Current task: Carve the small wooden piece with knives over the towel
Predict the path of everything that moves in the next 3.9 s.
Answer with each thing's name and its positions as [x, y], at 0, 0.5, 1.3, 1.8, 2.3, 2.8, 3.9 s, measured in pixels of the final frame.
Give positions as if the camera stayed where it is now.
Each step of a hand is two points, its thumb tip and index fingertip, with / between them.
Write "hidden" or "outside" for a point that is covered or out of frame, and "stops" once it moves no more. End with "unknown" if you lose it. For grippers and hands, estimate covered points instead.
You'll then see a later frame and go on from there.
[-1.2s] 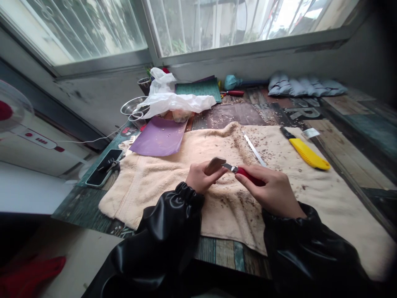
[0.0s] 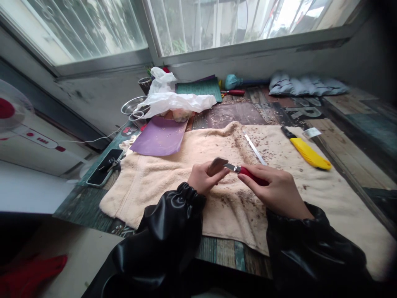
small flat wooden piece: [216, 166] [217, 167] [217, 168] [217, 168] [217, 166] [214, 174] [225, 184]
left hand: [229, 172]/[225, 174] [229, 172]/[226, 165] [229, 175]/[226, 169] [228, 176]/[226, 172] [226, 170]/[223, 172] [225, 167]/[226, 168] [223, 172]/[243, 171]
right hand: [242, 177]/[239, 171] [242, 176]/[238, 170] [242, 178]/[238, 171] [242, 179]/[237, 174] [241, 175]/[240, 168] [243, 169]/[241, 166] [236, 174]/[236, 174]

